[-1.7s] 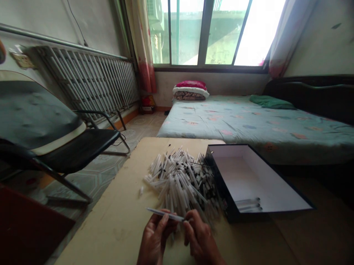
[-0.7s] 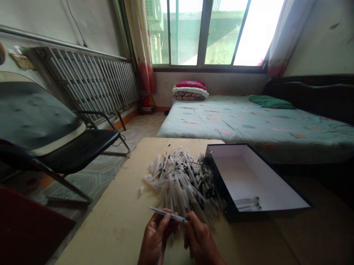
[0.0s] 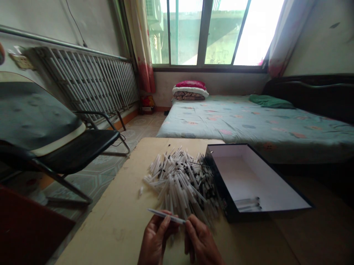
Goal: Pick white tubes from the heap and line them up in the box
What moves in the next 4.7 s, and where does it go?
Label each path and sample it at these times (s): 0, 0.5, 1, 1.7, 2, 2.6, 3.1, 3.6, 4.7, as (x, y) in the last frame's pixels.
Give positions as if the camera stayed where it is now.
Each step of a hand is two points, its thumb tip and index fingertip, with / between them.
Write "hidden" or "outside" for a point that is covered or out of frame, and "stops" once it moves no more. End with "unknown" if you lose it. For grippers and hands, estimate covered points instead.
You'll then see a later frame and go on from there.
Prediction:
white pen tube: (167, 216) (190, 207) (212, 201) (189, 213) (186, 215) (184, 220) (187, 215) (242, 184) hidden
left hand: (172, 217)/(170, 215) (184, 209)/(183, 202) (190, 192)/(197, 188) (173, 204)/(174, 200) (175, 204)/(176, 202) (176, 206)/(179, 207) (174, 203)/(178, 198) (153, 206)/(151, 201) (153, 206)/(151, 201)
right hand: (185, 221)/(187, 236) (197, 219)/(192, 223) (215, 213)/(210, 212) (206, 229)/(200, 228) (202, 232)/(197, 231) (191, 233)/(189, 244) (198, 224)/(193, 240) (254, 186)/(249, 187) (230, 178)/(226, 180)

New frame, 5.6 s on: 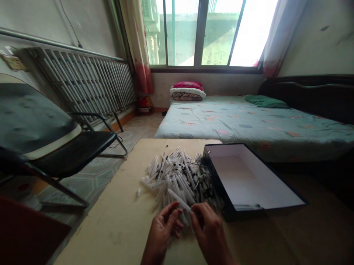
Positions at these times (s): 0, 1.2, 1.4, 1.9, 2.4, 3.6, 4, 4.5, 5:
white pen tube: (180, 201) (162, 210) (162, 210) (163, 211) (163, 211) (153, 215) (154, 215) (162, 216) (163, 217)
thin black ink refill: hidden hidden (184, 221) (195, 210) (190, 216) hidden hidden hidden hidden
left hand: (176, 211)/(177, 206) (160, 208)/(162, 206) (159, 208)/(161, 206) (161, 212)/(161, 209) (162, 213)/(162, 210) (155, 216)/(154, 212) (156, 216)/(156, 212) (163, 217)/(163, 214) (166, 217)/(166, 214)
right hand: (193, 213)/(190, 217) (193, 200)/(191, 205) (185, 223)/(182, 229) (201, 211)/(198, 211) (199, 219)/(195, 217) (173, 226)/(170, 234) (179, 225)/(176, 227) (182, 225)/(179, 220) (182, 222)/(180, 219)

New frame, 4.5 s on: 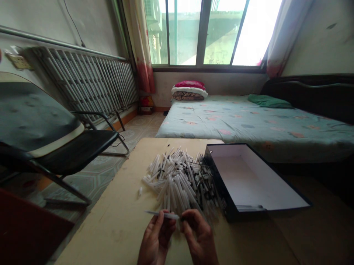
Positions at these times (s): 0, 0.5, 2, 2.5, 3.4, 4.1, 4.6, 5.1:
white pen tube: (164, 215) (165, 216) (167, 216) (168, 217) (169, 214) (175, 210) (208, 190) (207, 193)
left hand: (165, 215)/(166, 212) (168, 216)/(168, 213) (172, 215)/(171, 214) (174, 215)/(172, 214) (174, 213)/(174, 211) (183, 214)/(182, 211) (196, 181)/(202, 179) (190, 177)/(195, 174)
right hand: (184, 224)/(182, 219) (184, 221)/(182, 218) (185, 221)/(184, 228) (187, 218)/(186, 231) (187, 212)/(188, 228) (189, 219)/(184, 216) (212, 205)/(210, 200) (211, 205)/(210, 203)

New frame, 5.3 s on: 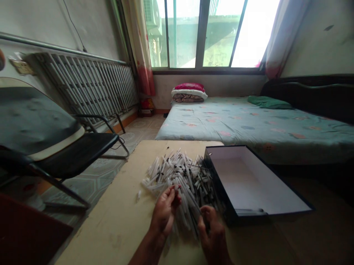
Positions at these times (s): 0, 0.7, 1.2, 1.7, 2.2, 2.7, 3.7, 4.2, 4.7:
white pen tube: (196, 205) (176, 214) (177, 216) (174, 218) (239, 180) (241, 188) (248, 214) stops
white pen tube: hidden hidden hidden hidden hidden hidden hidden (166, 206) (155, 207)
left hand: (175, 189)/(181, 187) (168, 203)/(168, 202) (167, 202)/(171, 205) (167, 205)/(172, 207) (149, 207)/(149, 204) (147, 208)/(148, 204) (149, 208)/(150, 205) (171, 208)/(171, 203) (160, 205)/(161, 208)
right hand: (201, 217)/(199, 212) (184, 228)/(179, 222) (181, 227)/(178, 229) (179, 225)/(176, 242) (250, 186)/(247, 186) (248, 203)/(244, 208) (194, 203)/(191, 200) (180, 220)/(177, 221) (206, 186)/(202, 188)

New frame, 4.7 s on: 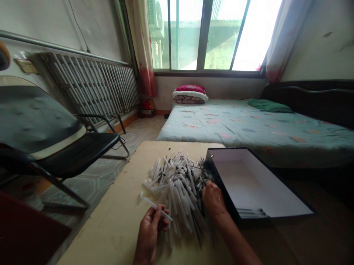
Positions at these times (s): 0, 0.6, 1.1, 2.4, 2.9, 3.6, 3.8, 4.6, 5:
white pen tube: (158, 208) (160, 210) (161, 213) (165, 216) stops
left hand: (163, 206)/(164, 209) (158, 207)/(158, 205) (160, 209)/(161, 209) (164, 217)/(165, 213) (168, 217)/(169, 213) stops
right hand: (208, 188)/(204, 189) (187, 226)/(186, 234) (187, 223)/(186, 229) (206, 206)/(201, 209) (184, 223)/(184, 222) (185, 220)/(185, 230) (186, 219)/(187, 233) (184, 221)/(183, 232) (184, 222)/(183, 231)

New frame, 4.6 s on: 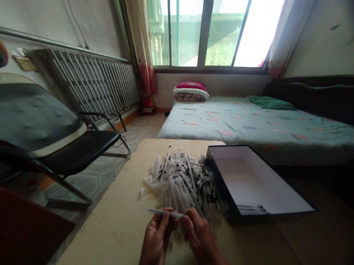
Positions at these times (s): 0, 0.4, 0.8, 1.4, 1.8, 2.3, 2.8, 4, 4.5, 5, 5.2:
white pen tube: (166, 213) (166, 213) (166, 213) (167, 214) (167, 215) (169, 216) (188, 206) (174, 216) (177, 220) (211, 194) (241, 177)
small translucent pen cap: (142, 192) (142, 192) (142, 192) (142, 192) (142, 192) (142, 192) (142, 192) (163, 203) (168, 205) (201, 177) (227, 170)
left hand: (172, 213)/(171, 210) (171, 213)/(171, 210) (171, 213)/(171, 210) (171, 213)/(172, 211) (171, 214)/(172, 212) (178, 219)/(179, 218) (147, 190)/(147, 187) (165, 201)/(165, 198) (167, 202)/(169, 201) (152, 200)/(153, 194) (148, 202)/(146, 199)
right hand: (184, 217)/(184, 228) (184, 218)/(183, 226) (184, 217)/(183, 223) (185, 216)/(185, 232) (184, 217)/(186, 233) (182, 225)/(180, 221) (194, 218)/(189, 217) (182, 229)/(179, 233) (182, 231)/(178, 243) (217, 205)/(210, 207) (250, 185)/(247, 185)

